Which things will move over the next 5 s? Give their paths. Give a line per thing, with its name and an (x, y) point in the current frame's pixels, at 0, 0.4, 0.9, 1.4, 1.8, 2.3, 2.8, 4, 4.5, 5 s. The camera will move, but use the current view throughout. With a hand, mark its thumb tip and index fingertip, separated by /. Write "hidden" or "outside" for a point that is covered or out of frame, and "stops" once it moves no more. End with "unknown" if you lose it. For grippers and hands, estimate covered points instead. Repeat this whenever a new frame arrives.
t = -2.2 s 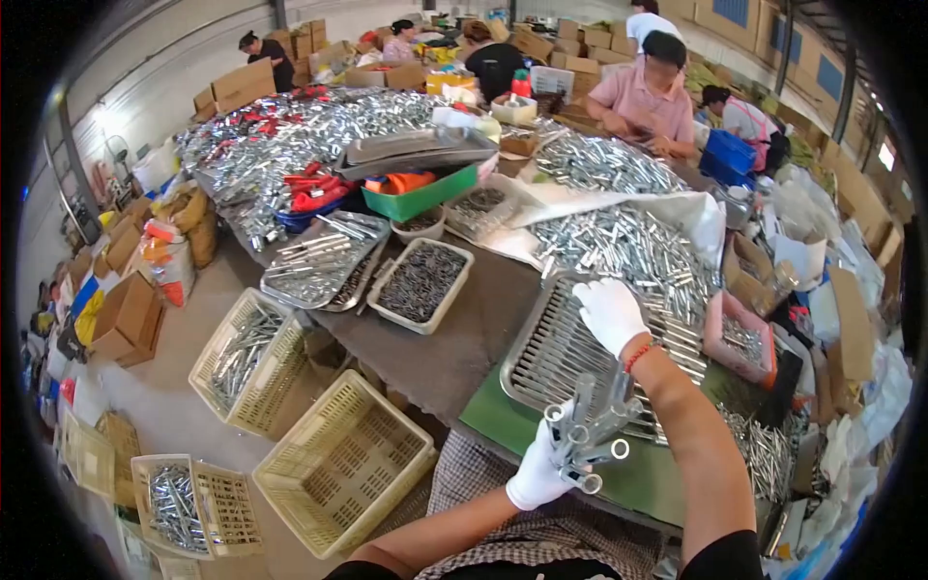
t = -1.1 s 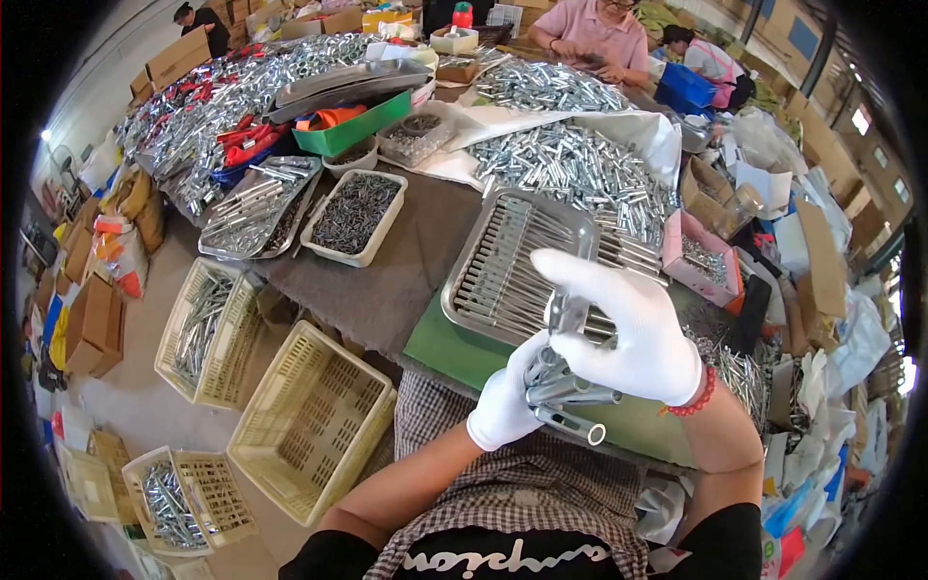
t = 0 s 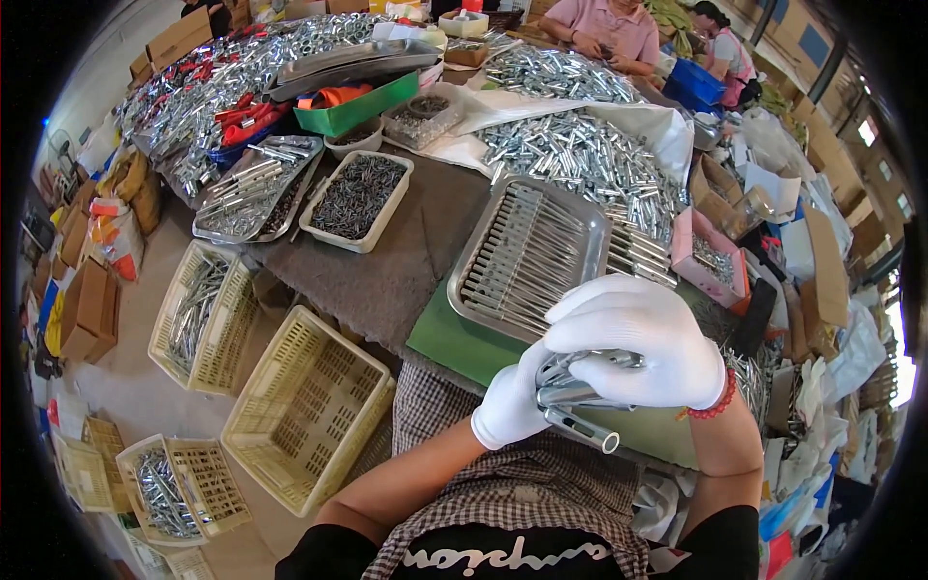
bundle of silver metal tubes: (577, 389) (579, 384) (557, 370) (550, 364) (554, 366) (549, 365) (558, 372) (540, 357) (543, 356) (555, 368)
silver rods with thick ends: (609, 357) (610, 333) hidden hidden hidden hidden hidden hidden hidden hidden
silver rods with thick ends: hidden hidden hidden (573, 197) (658, 296) (606, 345) hidden hidden hidden hidden
silver rods with thick ends: hidden hidden hidden hidden hidden hidden hidden (695, 313) (633, 354) (623, 385)
left hand: (567, 404)/(555, 342) (575, 397)/(557, 326) (562, 399)/(539, 324) (564, 384)/(530, 318) (551, 375)/(539, 317) (562, 388)/(538, 328) (559, 393)/(535, 322) (545, 367)/(535, 322) (555, 379)/(530, 323) (560, 396)/(534, 324)
right hand: (581, 362)/(557, 340) (576, 341)/(553, 310) (532, 208)/(537, 197) (561, 186)/(560, 169) (644, 314)/(652, 241) (590, 349)/(584, 325) (576, 219)/(565, 195) (679, 330)/(690, 270) (614, 368)/(621, 337) (611, 393)/(614, 365)

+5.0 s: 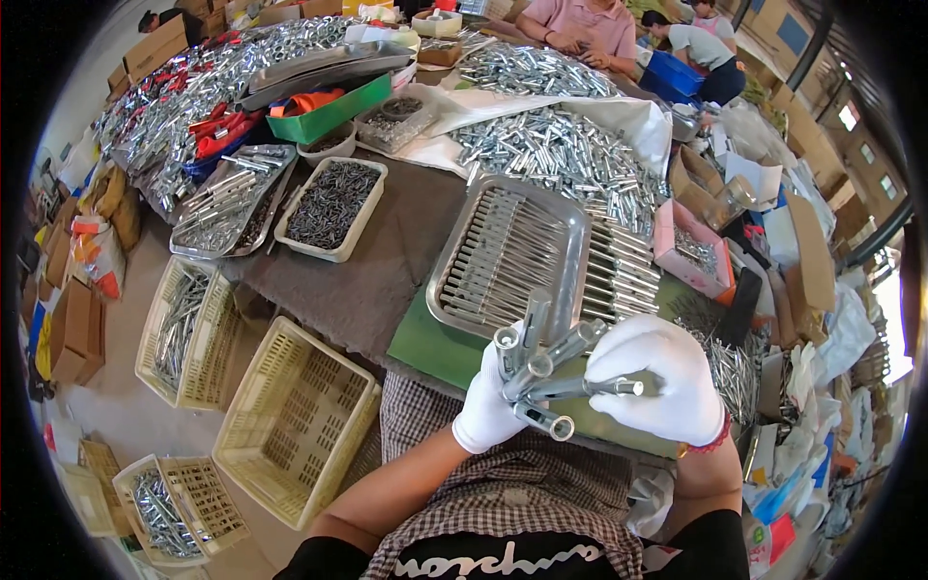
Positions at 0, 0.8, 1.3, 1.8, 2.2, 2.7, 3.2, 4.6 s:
bundle of silver metal tubes: (539, 370) (564, 388) (536, 387) (495, 357) (492, 352) (516, 362) (529, 354) (520, 345)
silver rod with a thick end: hidden hidden hidden (619, 396) (614, 385) (615, 397) (687, 340) (575, 396)
left hand: (545, 397)/(515, 326) (551, 402)/(548, 343) (519, 354)/(533, 328) (485, 347)/(491, 320) (477, 346)/(491, 324) (526, 375)/(498, 317) (539, 380)/(514, 324) (546, 378)/(511, 324)
right hand: (597, 395)/(598, 368) (506, 301)/(513, 299) (574, 331)/(584, 327) (636, 415)/(638, 411) (631, 394)/(631, 391) (618, 405)/(620, 390) (705, 329)/(681, 303) (573, 408)/(575, 389)

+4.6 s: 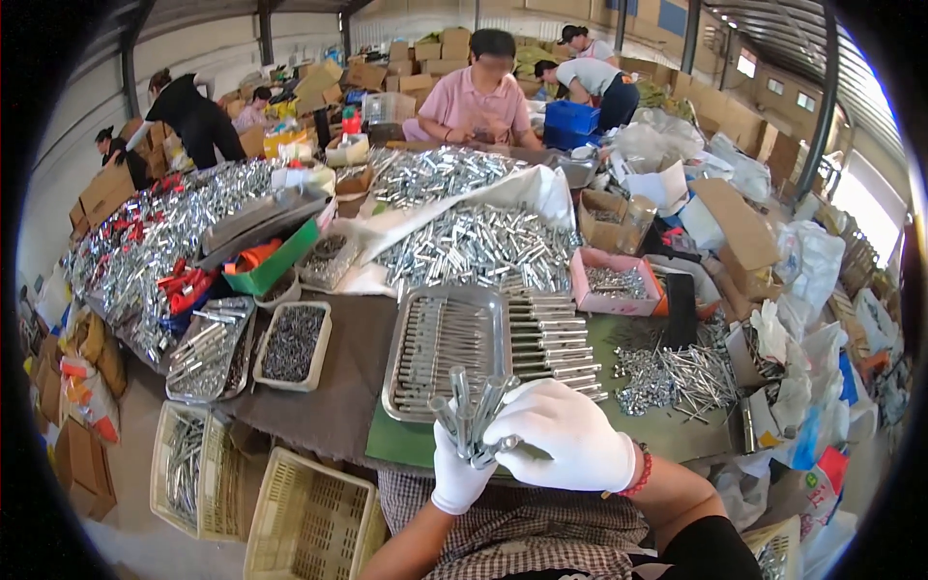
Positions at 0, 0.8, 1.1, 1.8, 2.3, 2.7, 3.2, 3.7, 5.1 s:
bundle of silver metal tubes: (473, 420) (587, 412) (604, 435) (585, 346) (559, 338) (563, 341) (564, 344) (562, 335) hidden
left hand: (505, 441)/(460, 406) (580, 452)/(560, 404) (601, 465)/(603, 412) (569, 356)/(578, 333) (563, 355)/(568, 315) (572, 357)/(572, 310) (565, 359)/(550, 310) (555, 348)/(558, 315) (502, 401)/(511, 373)
right hand: (507, 454)/(496, 439) (564, 440)/(616, 361) (590, 444)/(615, 402) (602, 329)/(586, 326) (570, 319)/(563, 312) (574, 314)/(565, 306) (611, 329)/(599, 318) (583, 324)/(576, 310) (545, 350)/(547, 317)

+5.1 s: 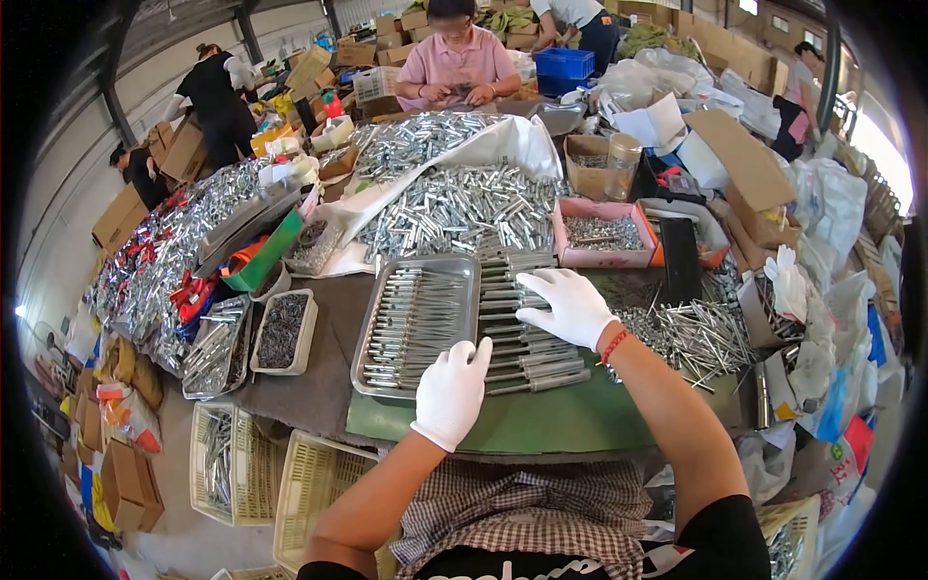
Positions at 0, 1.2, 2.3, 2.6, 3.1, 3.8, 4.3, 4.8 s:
left hand: (477, 370)/(485, 341) (501, 278)/(498, 266) (542, 386)/(554, 350) (532, 385)/(558, 356) (523, 376)/(549, 347) (568, 463)/(593, 444) (569, 495)/(595, 484) (577, 500)/(606, 493)
right hand: (523, 313)/(526, 277) (554, 266)/(553, 252) (594, 256)/(577, 254) (572, 269)/(562, 267) (765, 462)/(768, 443) (734, 554)/(753, 559) (736, 551)/(750, 557) (789, 579)/(786, 578)

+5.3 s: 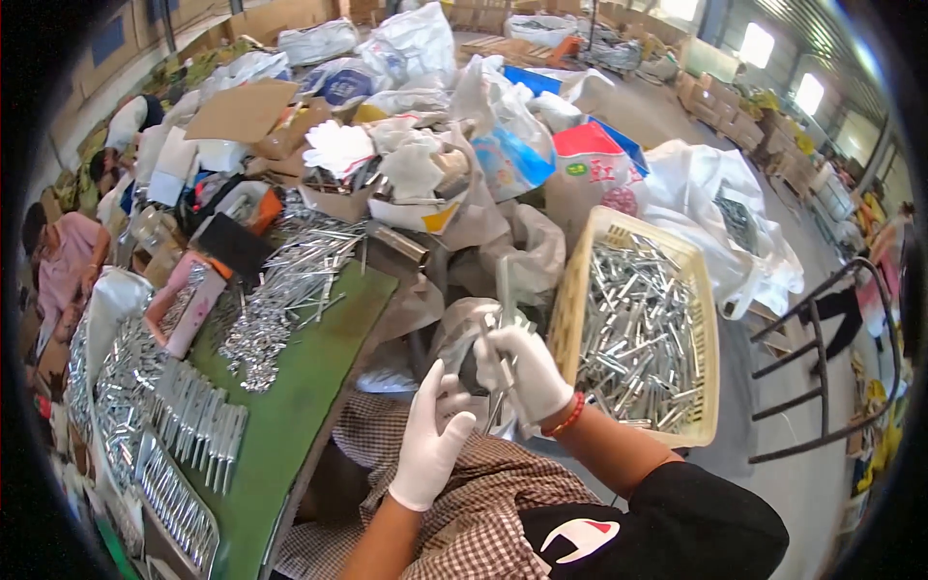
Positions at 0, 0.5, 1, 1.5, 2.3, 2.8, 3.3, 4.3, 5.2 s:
bundle of silver metal tubes: (503, 355) (448, 367) (432, 352) (417, 393) (417, 397) (432, 449) (437, 444) (439, 449) (449, 451)
left hand: (471, 417)/(438, 371) (449, 432)/(445, 405) (449, 426)/(430, 398) (459, 424)/(404, 392) (421, 431)/(422, 409) (416, 424)/(426, 414) (425, 430)/(425, 416) (430, 433)/(430, 421) (432, 437)/(447, 417)
right hand: (493, 339)/(479, 324) (440, 365)/(430, 352) (427, 358)/(424, 353) (421, 385)/(416, 382) (425, 386)/(428, 378) (425, 442)/(413, 429) (598, 332)/(594, 318) (573, 340)/(588, 334) (416, 436)/(413, 415)

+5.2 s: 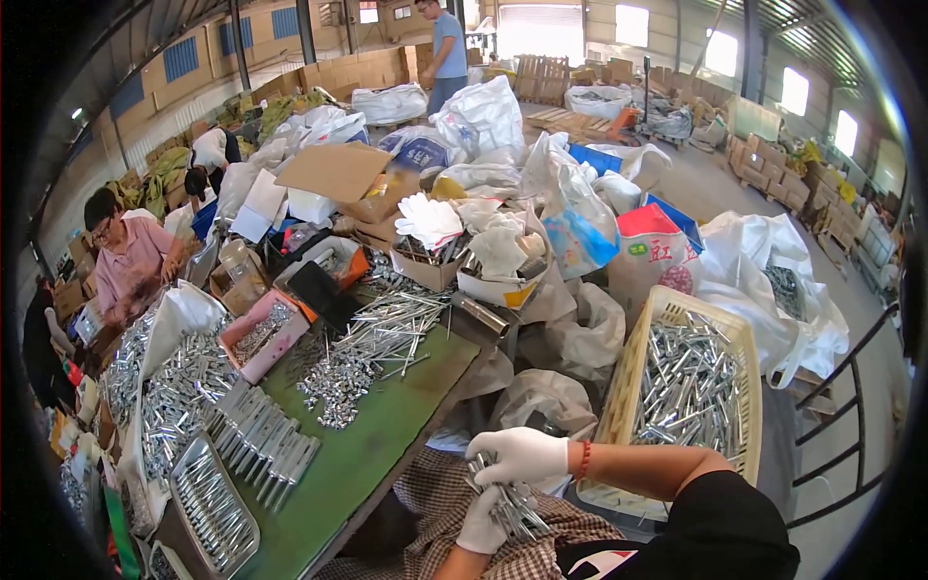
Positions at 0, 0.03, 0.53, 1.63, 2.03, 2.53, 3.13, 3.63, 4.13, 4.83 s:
bundle of silver metal tubes: (508, 500) (505, 498) (497, 493) (501, 493) (382, 469) (320, 483) (286, 546) (308, 568) (300, 565) (285, 532)
silver rods with thick ends: hidden hidden hidden hidden hidden hidden hidden hidden (210, 540) (197, 526)
left hand: (493, 486)/(508, 471) (491, 486)/(504, 469) (494, 485)/(495, 465) (495, 479)/(501, 463) (428, 473)/(363, 443) (353, 480)/(265, 468) (259, 550)/(266, 532) (280, 574)/(285, 566) (266, 571)/(280, 567) (295, 539)/(249, 536)
right hand: (481, 482)/(480, 465) (486, 473)/(482, 451) (655, 442)/(658, 422) (472, 472)/(471, 453) (397, 509)/(344, 430) (312, 498)/(288, 482) (201, 510)/(182, 487) (238, 551)/(243, 547) (216, 544)/(210, 533) (203, 521)/(162, 507)

